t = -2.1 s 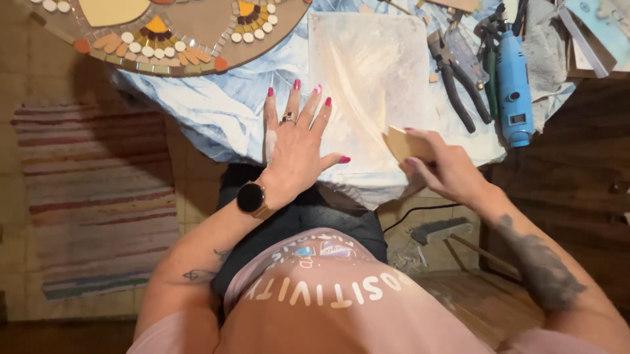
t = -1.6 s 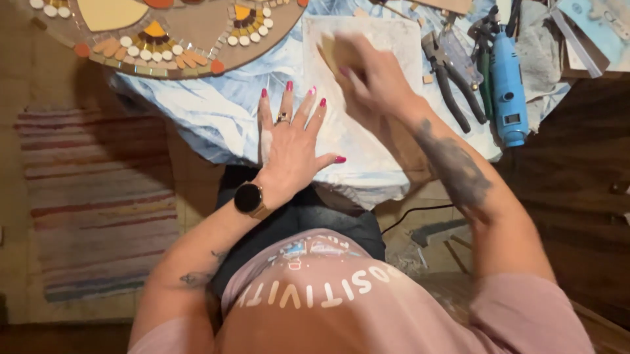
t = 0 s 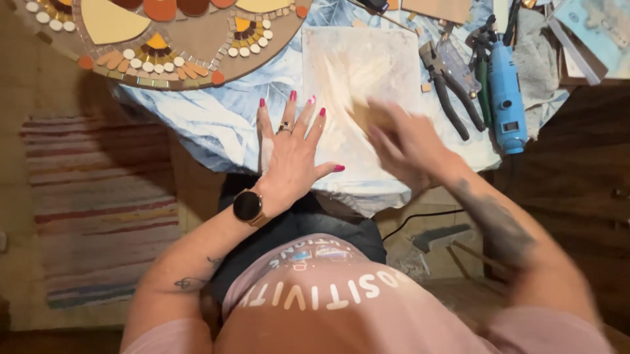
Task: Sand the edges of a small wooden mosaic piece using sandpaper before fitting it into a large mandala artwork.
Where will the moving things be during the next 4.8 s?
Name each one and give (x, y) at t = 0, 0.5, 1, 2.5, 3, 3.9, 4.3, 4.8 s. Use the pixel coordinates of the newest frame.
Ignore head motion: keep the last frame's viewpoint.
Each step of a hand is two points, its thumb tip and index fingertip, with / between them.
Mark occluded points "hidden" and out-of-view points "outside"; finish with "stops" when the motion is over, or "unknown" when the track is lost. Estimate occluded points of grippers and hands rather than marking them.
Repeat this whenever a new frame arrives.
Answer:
yellow petal-shaped wooden mosaic piece: (368, 117) (435, 149) (370, 136) (369, 120) (412, 164) (401, 150) (356, 80) (345, 66)
right hand: (368, 136)/(368, 104) (437, 156)/(433, 123) (375, 149)/(370, 118) (371, 134)/(372, 108) (419, 178)/(412, 149) (404, 161)/(401, 135) (361, 92)/(360, 65) (353, 80)/(347, 61)

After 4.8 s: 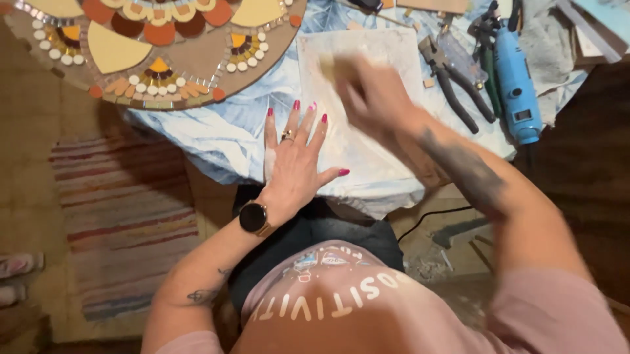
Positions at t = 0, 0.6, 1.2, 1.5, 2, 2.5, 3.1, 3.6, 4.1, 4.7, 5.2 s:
yellow petal-shaped wooden mosaic piece: (336, 71) (446, 150) (432, 141) (407, 151) (346, 97) (340, 79) (352, 116) (406, 154) (356, 116) (339, 65) (452, 114)
left hand: (345, 171)/(322, 116) (348, 169)/(322, 115) (364, 194)/(362, 151) (352, 183)/(343, 138) (363, 203)/(337, 136) (358, 213)/(343, 142) (346, 206)/(337, 146) (350, 217)/(338, 143) (351, 213)/(336, 140) (360, 210)/(343, 138) (359, 208)/(347, 136)
right hand: (345, 84)/(337, 66) (451, 166)/(445, 137) (434, 147)/(432, 115) (405, 159)/(403, 132) (350, 109)/(343, 85) (348, 99)/(345, 76) (359, 127)/(355, 106) (409, 168)/(402, 147) (365, 132)/(357, 119) (348, 85)/(347, 62) (463, 124)/(454, 90)

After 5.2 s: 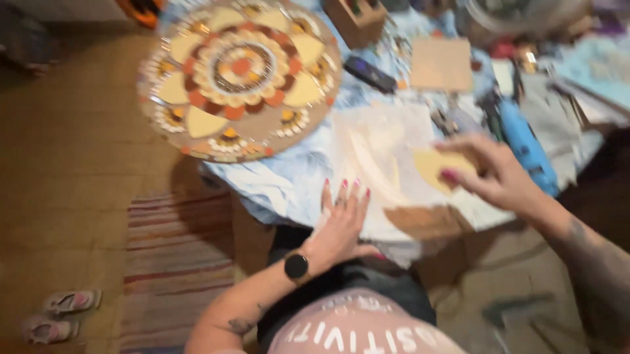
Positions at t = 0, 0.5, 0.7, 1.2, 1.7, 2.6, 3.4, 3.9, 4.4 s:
yellow petal-shaped wooden mosaic piece: (440, 167) (435, 170) (429, 182) (360, 142) (444, 219) (416, 211) (407, 215) stops
right hand: (450, 174)/(439, 150) (438, 172)/(433, 143) (427, 187)/(423, 160) (365, 152)/(362, 133) (462, 221)/(438, 204) (418, 224)/(411, 195) (420, 228)/(407, 202) (415, 232)/(404, 206) (422, 236)/(403, 201)

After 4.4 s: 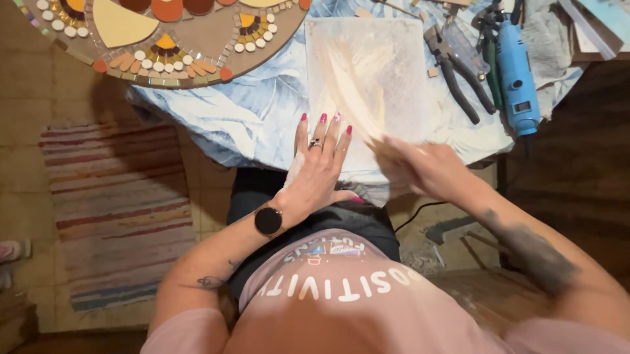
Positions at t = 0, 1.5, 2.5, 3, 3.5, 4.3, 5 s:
yellow petal-shaped wooden mosaic piece: (388, 150) (381, 144) (378, 149) (375, 147) (367, 138) (436, 137) (339, 104)
left hand: (351, 200)/(348, 129) (346, 159)/(338, 125) (346, 164)/(339, 129) stops
right hand: (403, 172)/(387, 132) (391, 162)/(383, 132) (392, 167)/(381, 138) (389, 164)/(376, 132) (377, 155)/(367, 123) (439, 147)/(441, 110) (345, 118)/(337, 90)

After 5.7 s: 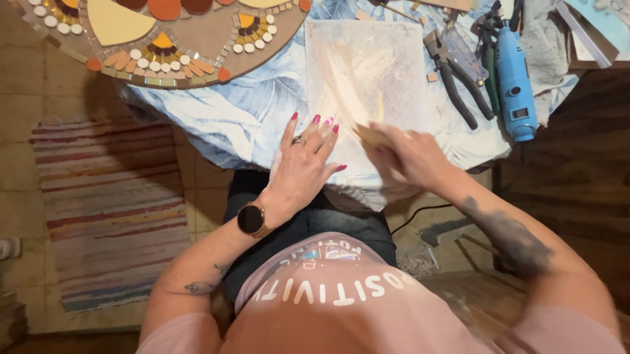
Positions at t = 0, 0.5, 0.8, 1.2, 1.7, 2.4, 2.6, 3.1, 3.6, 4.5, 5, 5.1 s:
yellow petal-shaped wooden mosaic piece: (371, 138) (370, 143) (354, 118) (374, 144) (421, 148) (345, 103) (328, 47) (382, 144) (369, 136) (401, 152) (425, 148) (424, 148)
right hand: (382, 149)/(372, 122) (386, 161)/(369, 132) (358, 138)/(351, 100) (396, 167)/(375, 131) (421, 158)/(422, 124) (346, 120)/(344, 88) (332, 65)/(329, 34) (386, 162)/(381, 133) (373, 145)/(364, 121) (407, 158)/(397, 139) (431, 152)/(421, 122) (430, 153)/(421, 124)

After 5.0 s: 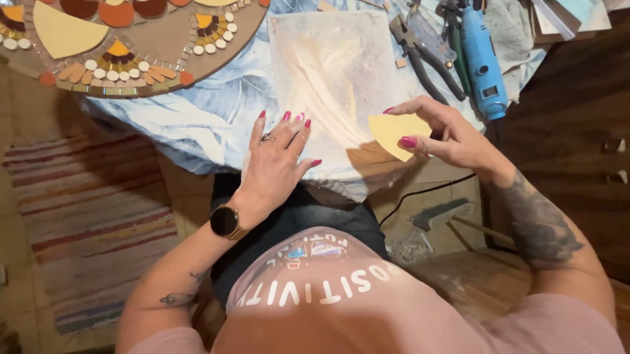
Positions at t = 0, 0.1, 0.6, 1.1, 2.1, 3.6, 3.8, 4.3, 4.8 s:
yellow petal-shaped wooden mosaic piece: (399, 134) (398, 134) (343, 122) (350, 130) (420, 148) (373, 138) (405, 137) (402, 151) (386, 180)
left hand: (318, 161)/(311, 125) (318, 161)/(311, 125) (318, 162)/(310, 124) (318, 161)/(309, 125) (315, 164)/(307, 126) (309, 162)/(301, 124) (330, 163)/(331, 109) (371, 91)/(373, 24) (368, 129)/(380, 39)
right hand: (405, 137)/(392, 107) (405, 138)/(393, 109) (346, 133)/(339, 107) (361, 141)/(345, 117) (436, 160)/(416, 139) (396, 159)/(373, 126) (407, 153)/(411, 116) (406, 163)/(413, 125) (387, 196)/(392, 162)

